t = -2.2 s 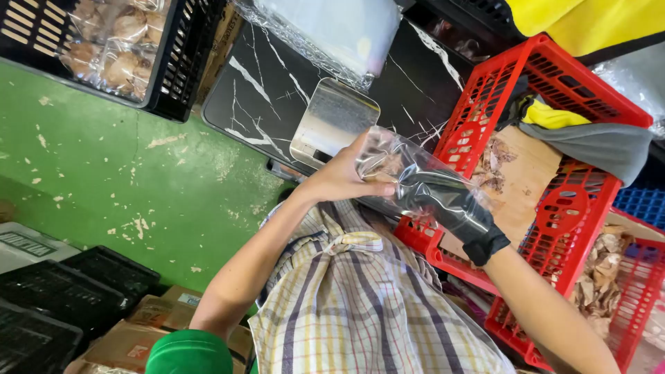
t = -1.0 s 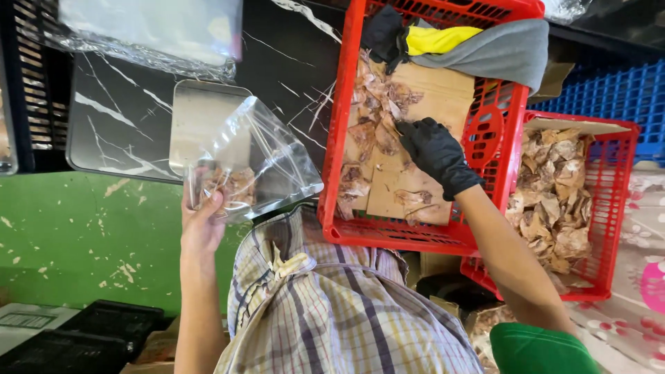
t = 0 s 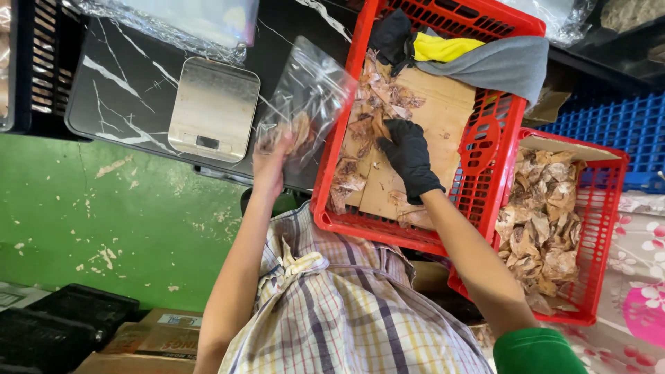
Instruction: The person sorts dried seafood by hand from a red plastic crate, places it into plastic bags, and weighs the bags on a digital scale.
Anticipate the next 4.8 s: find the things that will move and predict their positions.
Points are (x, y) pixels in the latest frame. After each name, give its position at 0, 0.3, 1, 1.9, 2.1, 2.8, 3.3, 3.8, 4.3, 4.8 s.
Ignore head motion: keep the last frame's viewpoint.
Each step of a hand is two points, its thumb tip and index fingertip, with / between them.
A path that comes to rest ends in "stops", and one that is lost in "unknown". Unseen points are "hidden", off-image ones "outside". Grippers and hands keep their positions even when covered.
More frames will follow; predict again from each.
clear plastic zip bag: (304, 104) (296, 94) (304, 93) (304, 93) (304, 93) (304, 93) (304, 93) (304, 93) (304, 93) (303, 87)
tan dried squid piece: (380, 127) (397, 123) (439, 140) (440, 139) (436, 150) (431, 149) (421, 149) (424, 160) (408, 182) (398, 148)
left hand: (292, 133)/(273, 132) (300, 140)/(241, 127) (421, 149)/(410, 147) (424, 137)/(401, 154) (419, 142)/(403, 163) (408, 137)/(405, 142) (404, 147)/(402, 141) (402, 150)/(405, 161) (399, 171)/(400, 177) (327, 66)/(319, 43)
right hand: (376, 140)/(384, 125) (390, 131)/(402, 116) (416, 143)/(421, 122) (421, 133)/(425, 135) (429, 137)/(435, 138) (405, 157)/(420, 129) (407, 139)/(414, 133) (404, 182)/(413, 164) (402, 202)/(415, 184) (402, 149)/(410, 149)

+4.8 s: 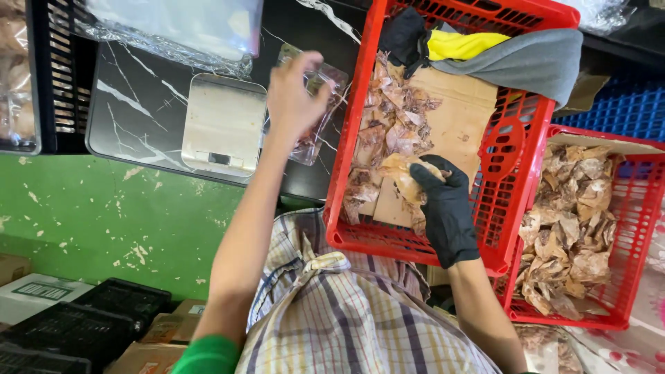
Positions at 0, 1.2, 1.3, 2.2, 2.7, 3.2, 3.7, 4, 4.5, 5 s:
clear plastic zip bag: (309, 106) (291, 152) (275, 155) (262, 137) (277, 126) (284, 117) (273, 127) (263, 125) (293, 129) (295, 143)
tan dried squid piece: (407, 173) (329, 126) (311, 133) (311, 156) (324, 131) (327, 129) (302, 132) (291, 138) (326, 131) (315, 143)
left hand: (332, 83)/(322, 59) (342, 176)/(324, 126) (331, 169)/(309, 94) (225, 132)/(195, 100) (213, 123)/(188, 95) (214, 109)/(203, 85) (231, 112)/(212, 86) (215, 111)/(204, 85) (230, 122)/(211, 93) (238, 128)/(237, 98)
right hand: (414, 166)/(422, 165) (311, 115)/(319, 111) (300, 132)/(306, 125) (335, 169)/(323, 161) (362, 153)/(350, 147) (377, 123)/(349, 125) (336, 136)/(323, 133) (324, 130)/(305, 123) (369, 144)/(360, 130) (360, 152)/(352, 138)

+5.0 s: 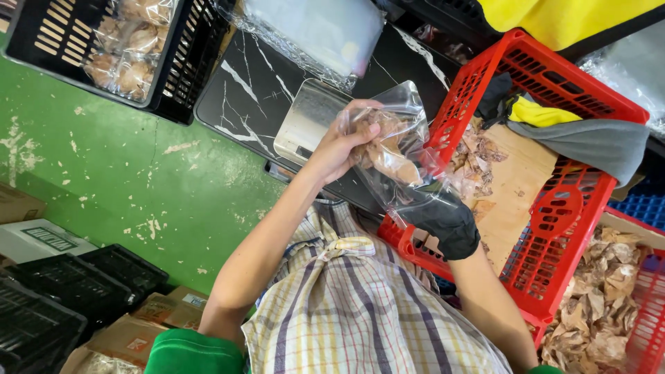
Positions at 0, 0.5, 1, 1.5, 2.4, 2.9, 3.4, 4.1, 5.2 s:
clear plastic zip bag: (400, 154) (394, 138) (394, 140) (410, 138) (415, 144) (418, 160) (420, 159) (403, 185) (356, 179)
tan dried squid piece: (395, 161) (397, 147) (396, 142) (410, 143) (397, 131) (395, 145) (393, 134) (371, 160) (335, 189)
left hand: (383, 127)/(383, 103) (397, 141)/(362, 94) (399, 131)/(367, 99) (407, 133)/(382, 88) (416, 164)/(383, 97) (400, 178)/(390, 132) (396, 154)/(373, 113) (390, 179)/(364, 143) (333, 182)/(330, 167)
right hand: (436, 179)/(431, 166) (422, 159)/(419, 147) (412, 183)/(411, 170) (421, 175)/(422, 163) (428, 168)/(432, 157) (416, 143)/(423, 136) (414, 153)/(417, 132) (454, 205)/(451, 186) (509, 191)/(508, 180)

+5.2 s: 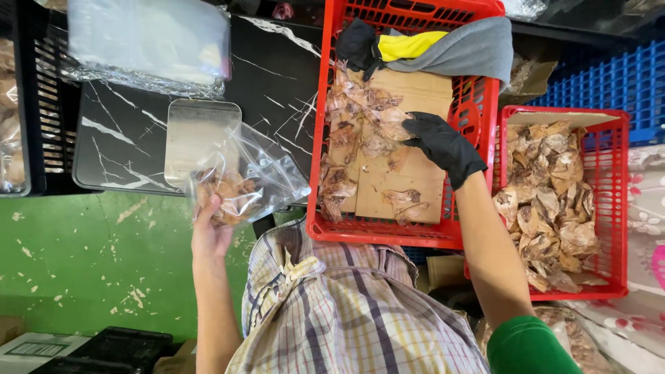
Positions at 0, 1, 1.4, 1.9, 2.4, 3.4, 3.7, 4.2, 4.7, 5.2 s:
clear plastic zip bag: (247, 177) (256, 189) (266, 187) (263, 182) (264, 188) (260, 177) (258, 176) (259, 175) (234, 167) (249, 171)
tan dried squid piece: (229, 195) (243, 205) (252, 203) (247, 197) (247, 203) (243, 191) (244, 192) (245, 191) (217, 196) (229, 195)
pale pink dried squid piece: hidden (339, 88) (342, 85) (386, 103) (338, 130) (370, 151) (391, 149) (404, 171) (402, 152) (355, 173)
left hand: (219, 191)/(216, 176) (231, 210)/(226, 191) (239, 206)/(235, 189) (237, 202)/(235, 186) (234, 208)/(233, 193) (233, 197)/(208, 177) (230, 196)/(212, 173) (232, 195)/(216, 175) (203, 198)/(190, 179) (218, 195)/(204, 174)
right hand: (405, 129)/(402, 118) (349, 87)/(334, 70) (350, 87)/(340, 72) (377, 111)/(375, 96) (335, 139)/(335, 119) (359, 152)/(363, 124) (379, 144)/(391, 107) (413, 145)/(417, 129) (409, 146)/(415, 120) (351, 181)/(349, 158)

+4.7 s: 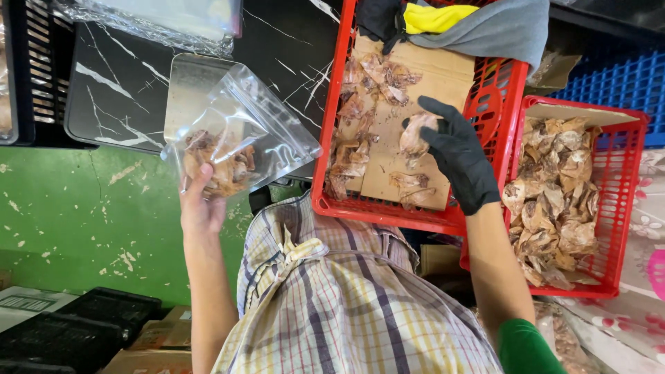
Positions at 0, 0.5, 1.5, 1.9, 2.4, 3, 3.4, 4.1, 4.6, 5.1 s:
clear plastic zip bag: (241, 135) (256, 141) (283, 139) (305, 132) (288, 130) (275, 95) (233, 86) (242, 96) (242, 85) (260, 109)
tan dried squid piece: (221, 164) (234, 164) (258, 158) hidden hidden hidden hidden hidden hidden hidden
pale pink dried squid piece: (417, 135) (364, 154) (409, 131) (353, 107) (312, 98) (327, 90) (256, 85) (242, 89) (256, 87) (302, 61)
left hand: (206, 164)/(193, 144) (222, 163)/(208, 140) (246, 153)/(222, 130) (296, 136)/(268, 106) (300, 188)/(304, 97) (253, 101)/(262, 96) (228, 74)/(227, 69) (236, 50)/(231, 55) (226, 44)/(249, 72) (251, 87)/(243, 87)
right hand: (425, 129)/(434, 102) (360, 162)/(359, 137) (400, 138)/(412, 110) (339, 119)/(358, 88) (305, 106)/(309, 82) (311, 96)/(318, 65) (266, 92)/(244, 77) (253, 103)/(234, 78) (259, 95)/(252, 79) (284, 69)/(302, 27)

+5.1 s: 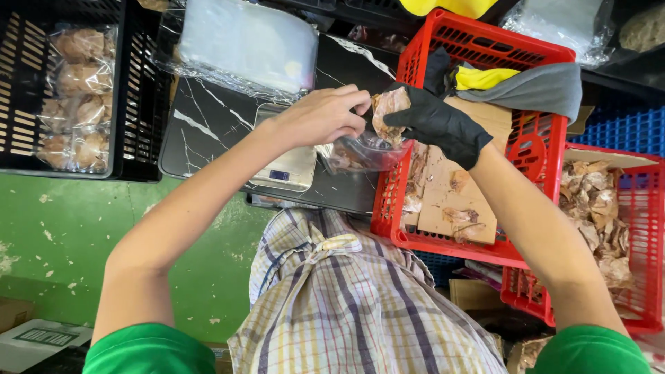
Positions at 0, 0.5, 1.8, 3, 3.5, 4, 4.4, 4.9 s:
clear plastic zip bag: (362, 152) (364, 134) (354, 168) (380, 135) (378, 147) (374, 146) (384, 151) (394, 157)
pale pink dried squid piece: (390, 112) (395, 106) (378, 154) (398, 137) (417, 159) (413, 162) (396, 166) (381, 168)
left hand: (356, 134)/(349, 133) (361, 140)/(353, 139) (366, 145)/(355, 143) (329, 84)/(317, 41) (347, 132)/(343, 104) (350, 141)/(335, 104) (361, 154)/(348, 112) (375, 162)/(360, 112)
right hand: (378, 119)/(388, 85) (385, 109)/(394, 87) (382, 161)/(391, 164) (388, 150)/(379, 127) (412, 151)/(399, 145) (419, 170)/(414, 155) (405, 177)/(407, 154) (414, 184)/(414, 175)

